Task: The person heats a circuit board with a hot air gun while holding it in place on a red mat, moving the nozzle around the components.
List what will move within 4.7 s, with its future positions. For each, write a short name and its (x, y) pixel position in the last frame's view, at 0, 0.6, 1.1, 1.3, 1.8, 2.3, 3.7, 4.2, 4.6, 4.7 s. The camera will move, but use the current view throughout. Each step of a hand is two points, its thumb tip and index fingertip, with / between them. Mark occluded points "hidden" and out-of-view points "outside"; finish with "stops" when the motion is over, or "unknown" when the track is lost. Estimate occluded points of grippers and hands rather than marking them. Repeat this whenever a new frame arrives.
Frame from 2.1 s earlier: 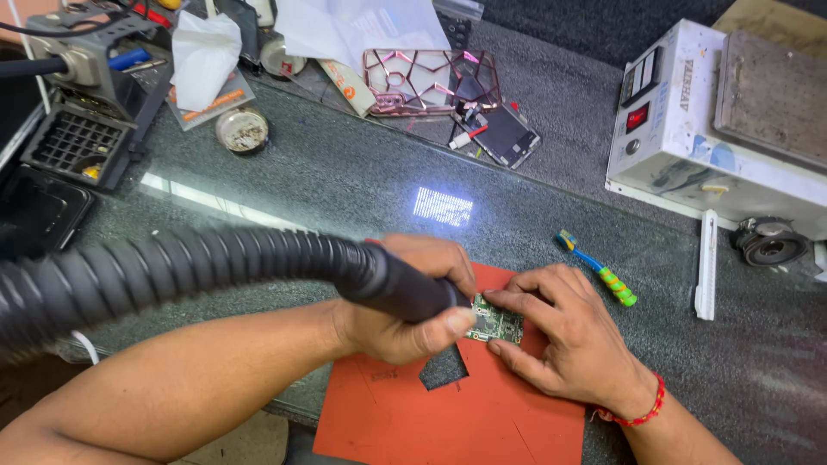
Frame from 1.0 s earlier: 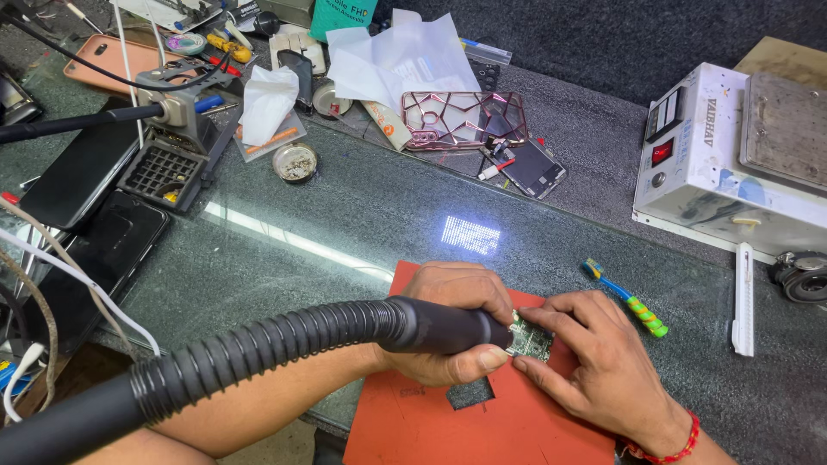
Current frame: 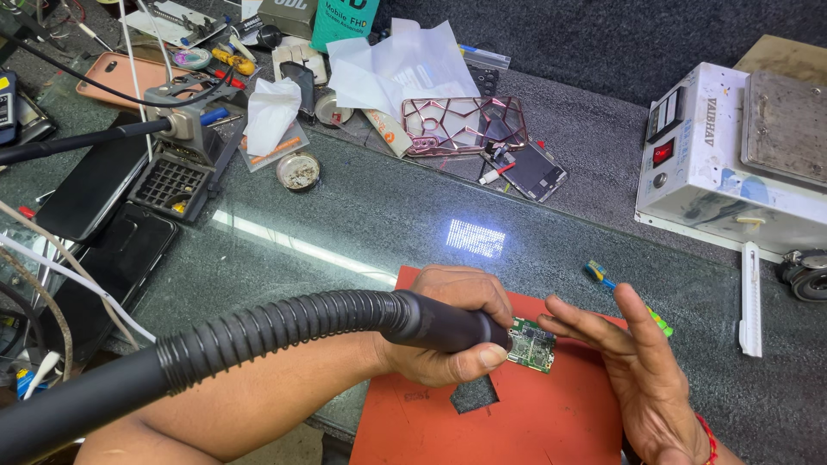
black hot air gun with ribbed hose: (442, 324) (451, 331) (448, 330) (449, 342) (446, 333) (448, 334) (438, 306) (433, 299) (438, 290) (441, 285)
left hand: (498, 359)/(495, 330) (507, 363)/(505, 326) (510, 357)/(499, 319) (512, 376)/(497, 337) (509, 363)/(502, 322) (511, 364)/(503, 326) (493, 327)/(494, 308) (482, 319)/(490, 304) (489, 312)/(496, 307) (486, 307)/(493, 306)
right hand: (678, 449)/(616, 290) (531, 381)/(540, 317) (534, 367)/(539, 314) (534, 366)/(539, 313) (534, 369)/(539, 316) (535, 368)/(539, 315) (536, 367)/(544, 312) (586, 463)/(613, 323) (530, 370)/(535, 313) (531, 364)/(540, 308)

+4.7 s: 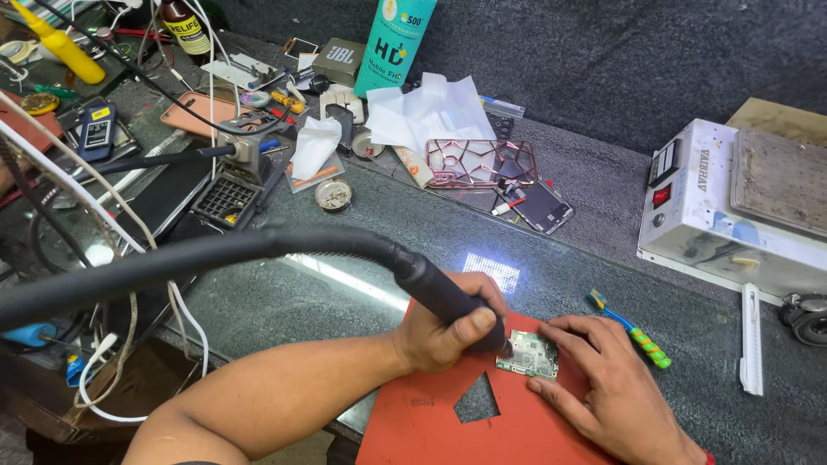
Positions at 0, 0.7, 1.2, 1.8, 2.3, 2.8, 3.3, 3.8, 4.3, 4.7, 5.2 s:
black hot air gun with ribbed hose: (448, 301) (442, 304) (430, 309) (437, 326) (441, 331) (446, 334) (443, 330) (442, 323) stops
left hand: (489, 320)/(497, 322) (477, 310)/(491, 320) (473, 329)/(487, 321) (485, 353)/(489, 331) (491, 359)/(497, 336) (499, 364)/(497, 340) (496, 358)/(498, 335) (498, 338)/(494, 316) stops

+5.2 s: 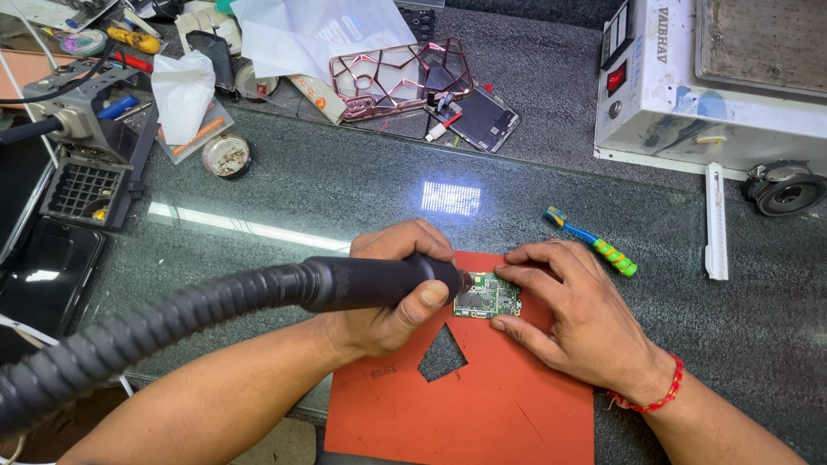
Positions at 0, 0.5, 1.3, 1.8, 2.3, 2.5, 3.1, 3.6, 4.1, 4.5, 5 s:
black hot air gun with ribbed hose: (381, 282) (380, 283) (379, 286) (381, 306) (380, 311) (378, 295) (387, 309) (387, 300) (381, 308) (377, 293) (378, 290)
left hand: (444, 291)/(441, 265) (446, 289)/(440, 261) (446, 300)/(442, 275) (449, 335)/(443, 289) (440, 337)/(450, 287) (437, 321)/(440, 285) (450, 336)/(452, 287) (450, 332)/(446, 290) (443, 334)/(450, 284) (440, 316)/(445, 285) (441, 306)/(445, 277)

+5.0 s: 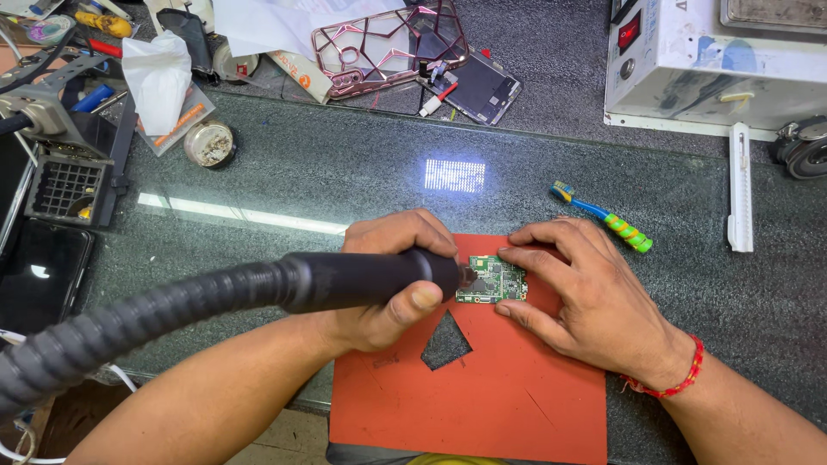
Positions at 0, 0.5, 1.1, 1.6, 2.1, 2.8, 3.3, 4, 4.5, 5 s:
black hot air gun with ribbed hose: (371, 279) (370, 290) (374, 297) (415, 392) (393, 324) (365, 239) (369, 261) (383, 281) (377, 274) (374, 277)
left hand: (437, 296)/(444, 261) (437, 313)/(451, 268) (439, 321)/(452, 274) outside/(496, 325) (504, 426)/(508, 432) (462, 272)/(447, 251) (468, 282)/(452, 249) (480, 308)/(455, 265) (471, 311)/(450, 269) (471, 291)/(450, 248)
right hand: (504, 314)/(505, 258) (504, 313)/(506, 257) (504, 318)/(505, 256) (468, 349)/(472, 310) (475, 424)/(447, 400) (486, 311)/(497, 247) (488, 309)/(498, 249) (492, 310)/(495, 249) (494, 303)/(503, 247) (493, 303)/(502, 246)

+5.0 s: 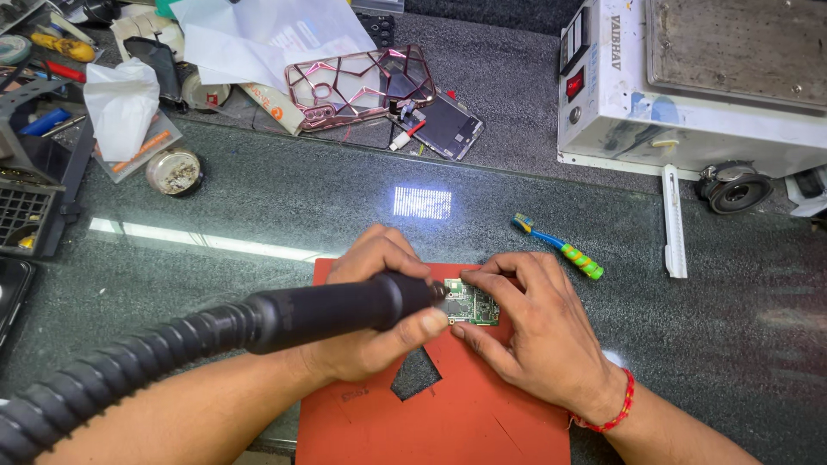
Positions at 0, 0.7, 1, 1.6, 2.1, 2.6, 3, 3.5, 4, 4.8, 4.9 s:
black hot air gun with ribbed hose: (342, 310) (345, 312) (343, 325) (346, 316) (350, 323) (348, 326) (344, 329) (350, 338) (346, 323) (344, 340) (352, 338)
left hand: (438, 322)/(417, 280) (439, 327)/(418, 287) (442, 346)/(424, 297) (442, 332)/(421, 289) (442, 348)/(420, 303) (444, 346)/(421, 297) (440, 352)/(419, 302) (446, 366)/(421, 309) (444, 342)/(421, 290) (445, 363)/(423, 307) (450, 363)/(422, 307)

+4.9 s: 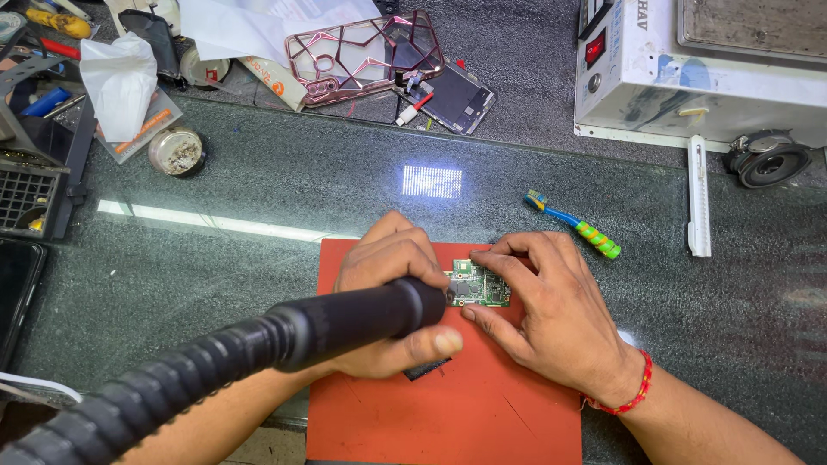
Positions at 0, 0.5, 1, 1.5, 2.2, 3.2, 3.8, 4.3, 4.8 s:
black hot air gun with ribbed hose: (358, 322) (358, 312) (362, 324) (357, 310) (350, 312) (348, 240) (339, 251) (338, 256) (332, 258)
left hand: (459, 349)/(431, 290) (462, 331)/(433, 277) (462, 353)/(437, 294) (458, 332)/(430, 278) (448, 330)/(428, 279) (421, 277)/(421, 273) (416, 279)/(415, 280) (418, 296)/(418, 291) (419, 291)/(420, 280)
right hand: (468, 314)/(477, 258) (470, 313)/(477, 257) (468, 314)/(477, 258) (469, 313)/(476, 257) (467, 313)/(476, 257) (522, 388)/(522, 372) (512, 454)/(516, 426) (498, 443)/(506, 402) (461, 335)/(444, 261)

